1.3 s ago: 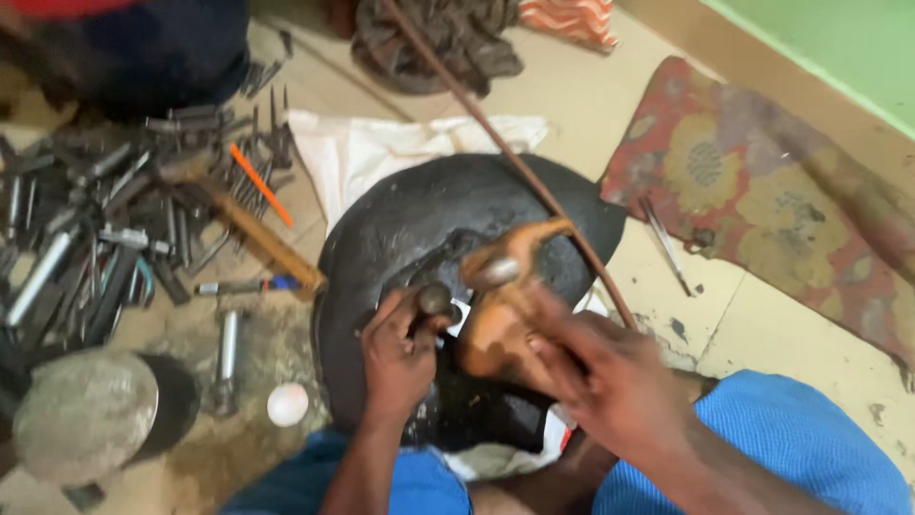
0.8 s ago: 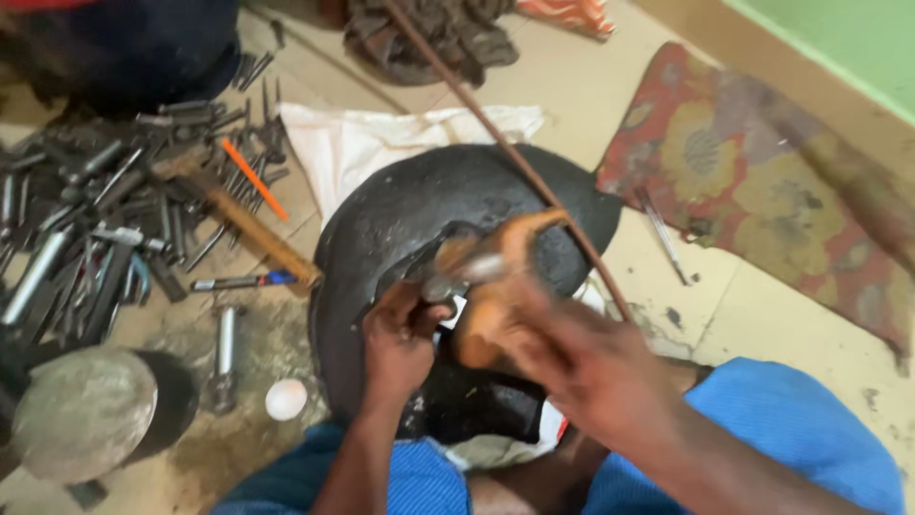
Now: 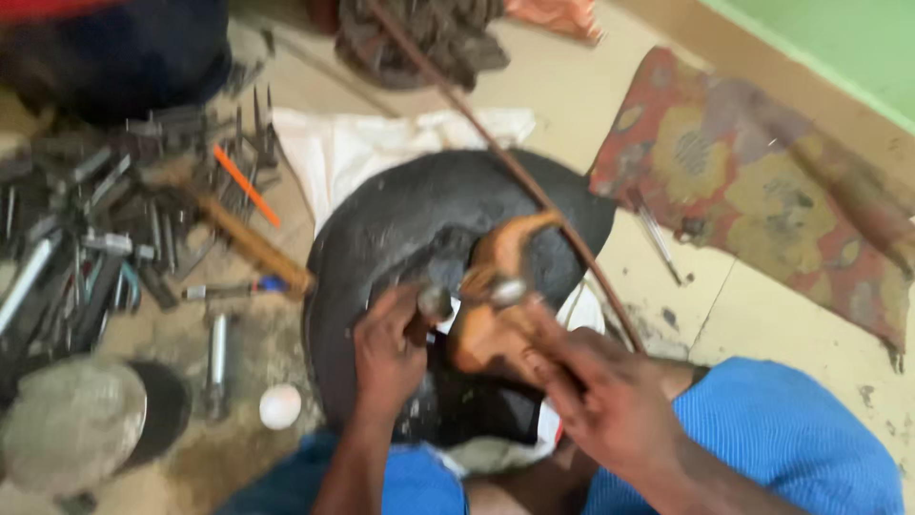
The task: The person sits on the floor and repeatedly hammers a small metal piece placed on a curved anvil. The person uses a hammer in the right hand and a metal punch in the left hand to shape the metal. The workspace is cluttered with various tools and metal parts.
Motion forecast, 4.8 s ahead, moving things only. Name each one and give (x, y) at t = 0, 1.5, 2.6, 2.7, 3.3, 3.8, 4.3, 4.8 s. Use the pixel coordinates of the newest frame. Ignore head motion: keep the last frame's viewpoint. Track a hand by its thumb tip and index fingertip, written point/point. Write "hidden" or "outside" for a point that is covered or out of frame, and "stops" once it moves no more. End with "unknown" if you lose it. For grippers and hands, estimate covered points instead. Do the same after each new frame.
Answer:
ball-peen hammer with wooden handle: (525, 323) (506, 299) (502, 442) (519, 454) stops
steel doming punch: (430, 306) (422, 296) (365, 293) (373, 299) (448, 423) (463, 470) outside outside
small silver dome piece: hidden hidden (445, 310) (444, 312) (527, 394) (550, 455) outside outside
left hand: (424, 312)/(429, 289) (421, 315)/(424, 292) (383, 297)/(384, 290) (375, 298)/(387, 287) (489, 412)/(487, 383) (513, 501)/(524, 458) outside/(543, 480) outside/(551, 500)
right hand: (531, 367)/(531, 311) (517, 357)/(511, 307) (491, 397)/(478, 356) (471, 350)/(454, 307) (547, 377)/(534, 380) (545, 222)/(467, 222) (526, 204)/(445, 205) (546, 214)/(462, 218)

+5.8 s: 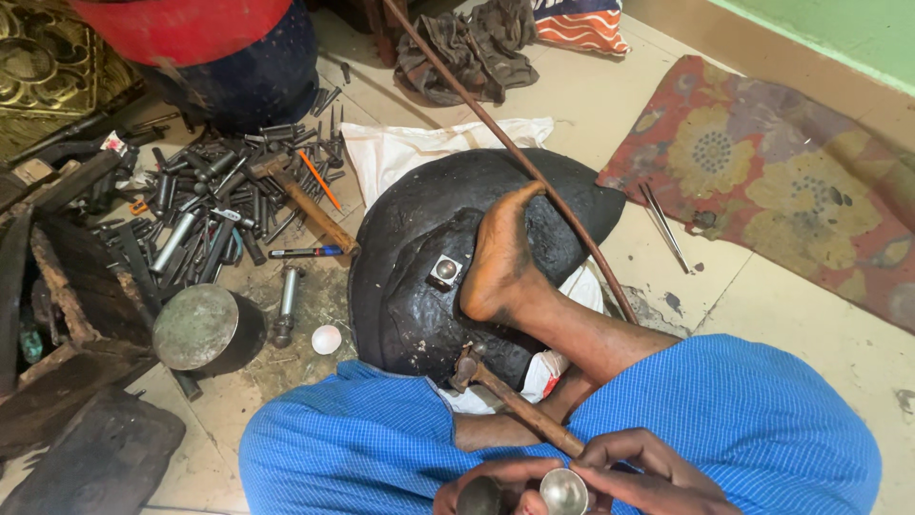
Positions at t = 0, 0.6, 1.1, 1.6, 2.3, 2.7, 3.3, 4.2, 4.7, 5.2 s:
steel doming punch: (480, 498) (482, 498) (485, 500) (502, 506) (458, 402) (428, 318) (456, 320) (464, 316) (470, 310) (390, 294)
small silver dome piece: (563, 492) (563, 479) (565, 477) (568, 481) (506, 376) (462, 276) (464, 276) (469, 276) (476, 274) (456, 270)
left hand: (531, 491)/(533, 471) (540, 489)/(540, 484) (544, 478)/(539, 476) (562, 502)/(548, 457) (497, 387)/(499, 375) (451, 301)/(443, 281) (467, 309)/(466, 281) (469, 314)/(469, 279) (475, 322)/(475, 273) (410, 280)/(402, 280)
right hand: (594, 476)/(599, 469) (593, 479)/(588, 465) (598, 486)/(586, 478) (606, 494)/(586, 491) (538, 384)/(513, 366) (491, 303)/(483, 263) (490, 296)/(483, 274) (501, 289)/(494, 275) (506, 298)/(500, 271) (495, 273)/(498, 249)

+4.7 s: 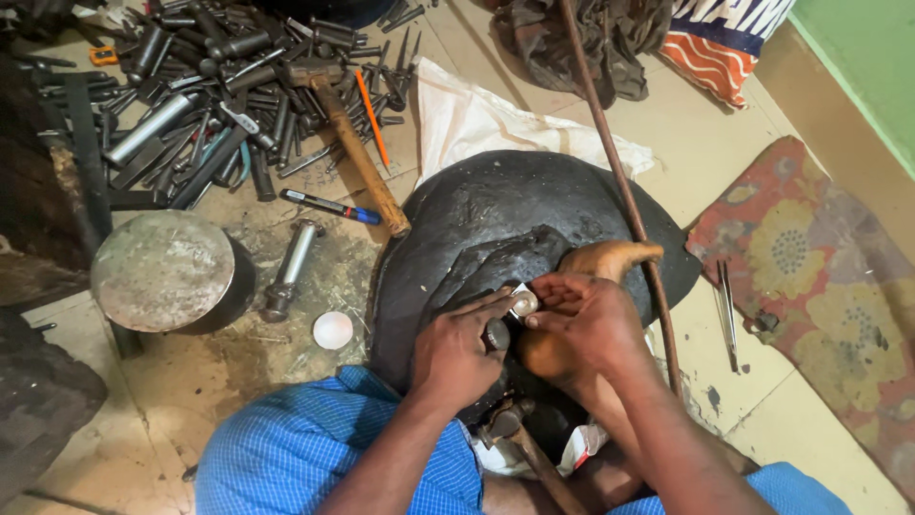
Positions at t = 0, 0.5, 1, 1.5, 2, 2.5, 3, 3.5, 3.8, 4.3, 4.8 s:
ball-peen hammer with wooden handle: (532, 455) (527, 449) (525, 441) (502, 437) (609, 451) (712, 370) (585, 332) (636, 343) (605, 331) (656, 327) (624, 313)
steel doming punch: (496, 336) (405, 284) (243, 308) (304, 315) (495, 279) (511, 296) (500, 288) (507, 292) (503, 292) (488, 285) (481, 284)
left hand: (498, 350)/(516, 297) (435, 277)/(422, 270) (263, 333)/(237, 301) (327, 340)/(324, 307) (497, 296)/(498, 262) (493, 305)/(514, 276) (492, 303)/(509, 280) (488, 303)/(502, 277) (487, 305)/(491, 285) stops
right hand: (531, 330)/(532, 296) (539, 305)/(544, 274) (549, 271)/(542, 245) (497, 453)/(488, 438) (595, 466)/(607, 421) (680, 414)/(743, 368) (578, 400)/(598, 343) (616, 397)/(644, 345) (592, 398)/(609, 342) (643, 374)/(681, 319) (614, 374)/(639, 325)

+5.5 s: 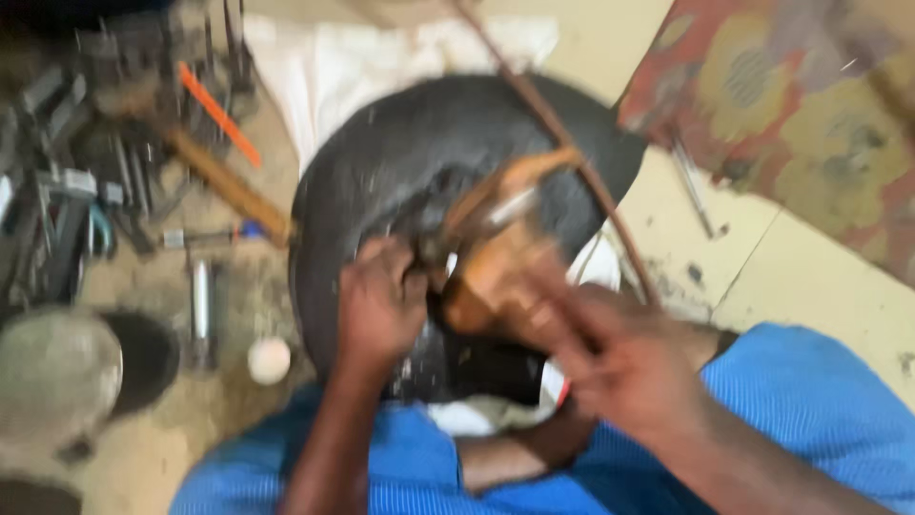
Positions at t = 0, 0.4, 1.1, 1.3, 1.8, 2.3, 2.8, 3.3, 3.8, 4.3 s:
ball-peen hammer with wooden handle: (526, 257) (514, 250) (530, 254) (540, 241) (511, 245) (499, 253) (525, 250) (540, 244) (514, 244) (498, 257)
steel doming punch: (427, 253) (415, 248) (424, 252) (403, 255) (412, 247) (416, 250) (427, 256) (406, 252) (411, 247) (421, 253)
right hand: (545, 330)/(533, 271) (540, 320)/(536, 254) (548, 314)/(550, 258) (560, 304)/(564, 241) (536, 312)/(530, 245) (537, 329)/(521, 264) (547, 320)/(543, 266) (562, 302)/(571, 241) (539, 309)/(531, 246) (534, 329)/(520, 262)

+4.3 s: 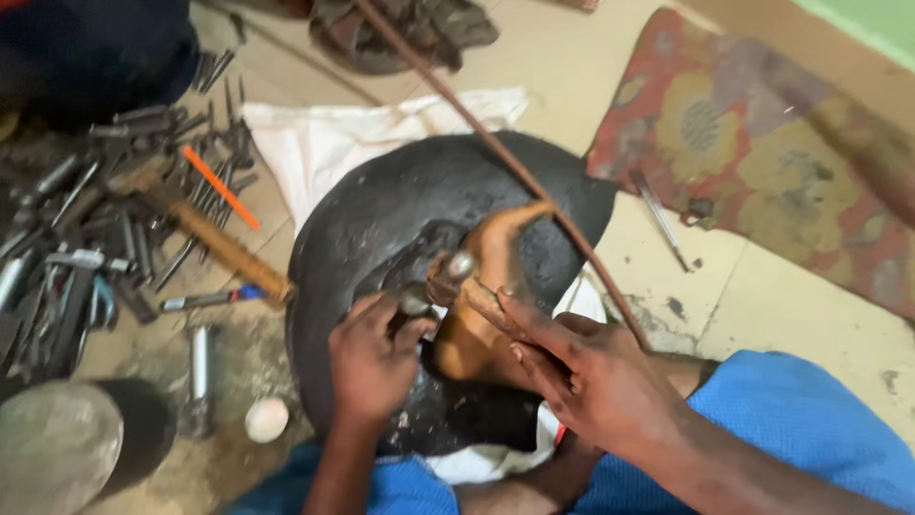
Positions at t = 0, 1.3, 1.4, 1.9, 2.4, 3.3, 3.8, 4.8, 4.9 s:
ball-peen hammer with wooden handle: (486, 303) (532, 307) (484, 318) (531, 302) (508, 296) (516, 294) (487, 298) (520, 313) (487, 316)
steel doming punch: (413, 303) (406, 303) (417, 307) (409, 302) (396, 301) (391, 305) (404, 299) (398, 302) (411, 302)
right hand: (525, 372)/(507, 307) (549, 349)/(551, 287) (521, 376)/(503, 308) (546, 343)/(552, 280) (531, 355)/(528, 297) (540, 354)/(536, 297) (524, 364)/(504, 298) (539, 352)/(540, 290) (523, 379)/(511, 314)

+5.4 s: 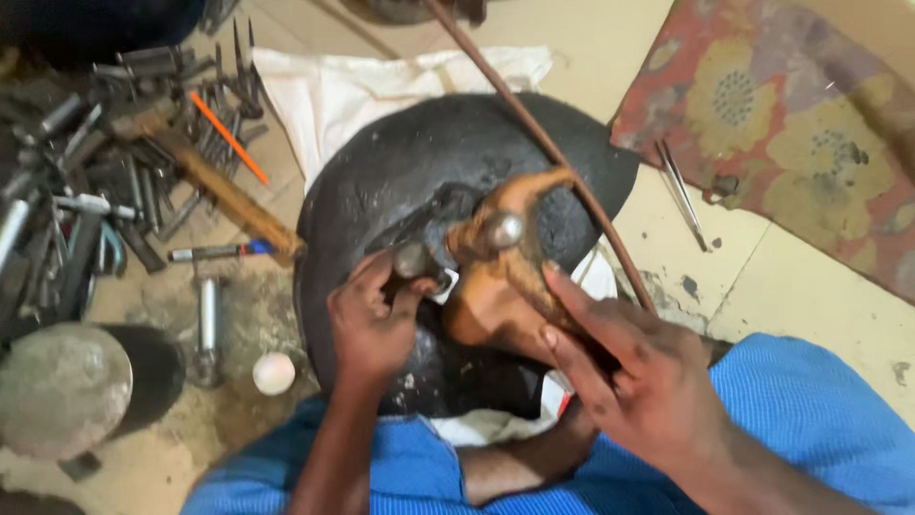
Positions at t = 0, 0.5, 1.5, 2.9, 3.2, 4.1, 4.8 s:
ball-peen hammer with wooden handle: (526, 278) (565, 309) (506, 301) (496, 295) (501, 287) (527, 283) (528, 292)
steel doming punch: (412, 265) (431, 272) (428, 266) (429, 263) (426, 266) stops
left hand: (420, 282)/(414, 259) (429, 284)/(435, 256) (416, 282)/(428, 252) (411, 290)/(428, 251) (411, 291)/(422, 253) (407, 287)/(422, 250) (435, 281)/(430, 252)
right hand: (555, 337)/(554, 273) (571, 345)/(600, 297) (535, 370)/(535, 316) (529, 361)/(521, 300) (535, 356)/(534, 293) (555, 351)/(556, 282) (559, 350)/(556, 280)

